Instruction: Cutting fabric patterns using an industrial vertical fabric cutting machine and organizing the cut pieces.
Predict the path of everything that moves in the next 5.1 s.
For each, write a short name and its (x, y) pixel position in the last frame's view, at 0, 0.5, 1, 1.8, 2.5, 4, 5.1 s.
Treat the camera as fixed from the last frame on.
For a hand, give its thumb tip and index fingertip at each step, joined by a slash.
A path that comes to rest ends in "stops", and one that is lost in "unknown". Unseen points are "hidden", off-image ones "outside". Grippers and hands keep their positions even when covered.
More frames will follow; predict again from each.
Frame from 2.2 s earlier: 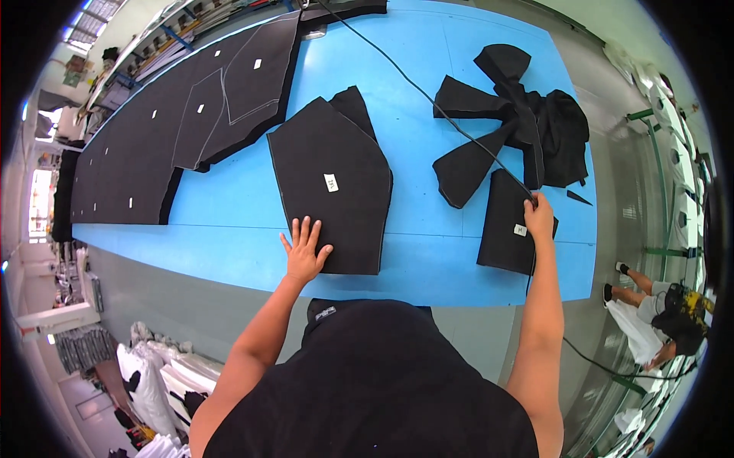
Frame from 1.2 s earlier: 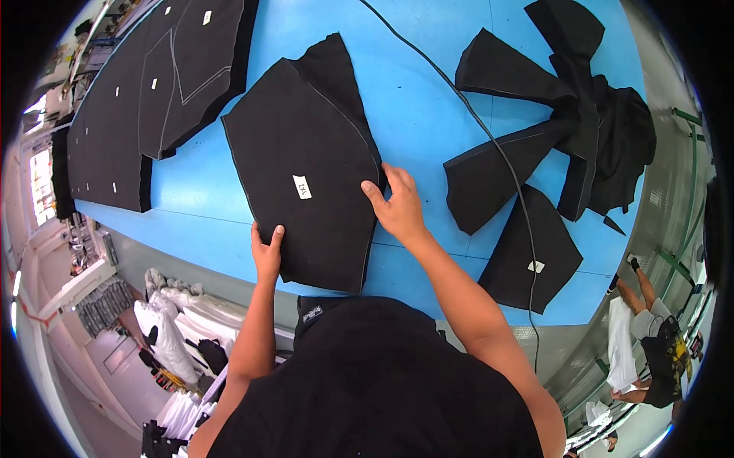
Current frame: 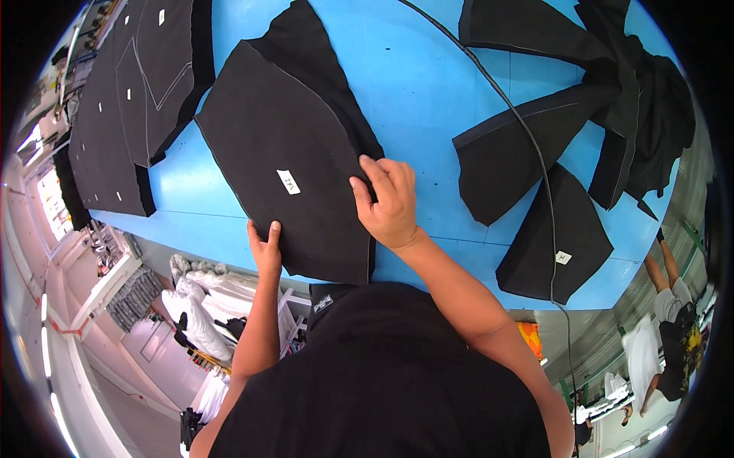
black fabric stack labeled 2XL: (291, 166) (292, 163) (293, 163) (291, 164) (295, 167) (282, 180) (200, 256)
left hand: (275, 221)/(257, 212) (274, 221)/(256, 212) (274, 221)/(259, 211) (276, 221)/(258, 212) (281, 210)/(269, 198) (254, 98)/(247, 88) (211, 236)/(195, 234)
right hand: (354, 181)/(362, 155) (347, 183)/(356, 152) (347, 182)/(367, 149) (358, 180)/(386, 154) (393, 230)/(415, 210) (387, 210)/(415, 195) (290, 216)/(302, 178)

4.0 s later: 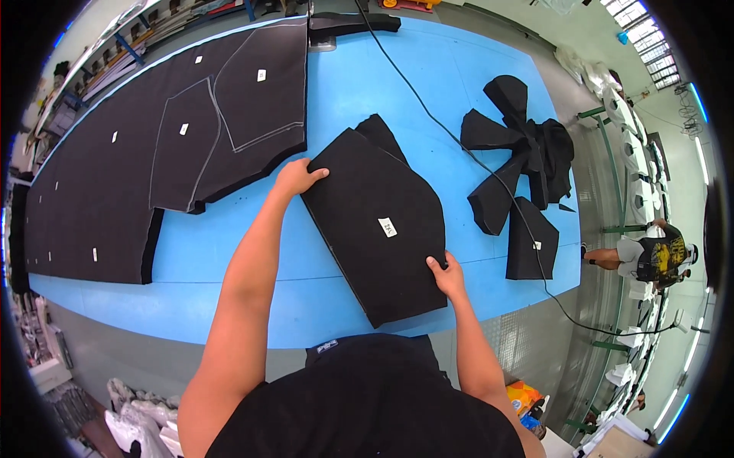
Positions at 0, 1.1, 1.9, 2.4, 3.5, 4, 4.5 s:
black fabric stack labeled 2XL: (381, 220) (299, 288) (297, 274) (296, 274) (321, 298) stops
vertical fabric cutting machine: (320, 21) (320, 21) (320, 21) outside (470, 73) (476, 104) (489, 98)
black power cord: (487, 169) (487, 169) (487, 169) (487, 169) (487, 169) (614, 111) (615, 122)
left hand: (329, 173)/(309, 169) (243, 311)/(218, 309) (326, 292)/(308, 268) (326, 294)/(308, 269) (452, 230)/(452, 210) (437, 149)/(420, 136) (551, 235)/(553, 224)
right hand: (428, 258)/(438, 249) (362, 268)/(369, 237) (301, 1)/(322, 3) outside (454, 142)/(458, 142) (456, 175)/(454, 155) (471, 170)/(472, 156)

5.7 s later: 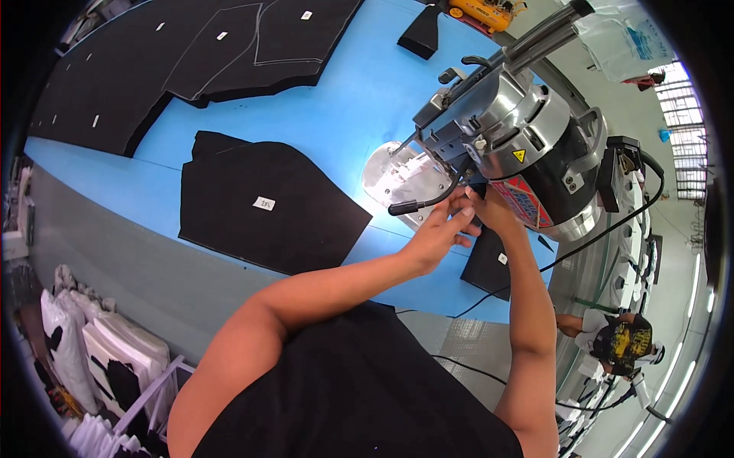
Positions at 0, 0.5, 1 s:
vertical fabric cutting machine: (510, 143) (502, 140) (524, 168)
left hand: (469, 207)/(468, 193) (459, 246)/(470, 240) (329, 199)/(330, 177)
right hand: (472, 181)/(480, 153) (463, 182)/(465, 156) (469, 201)/(480, 191)

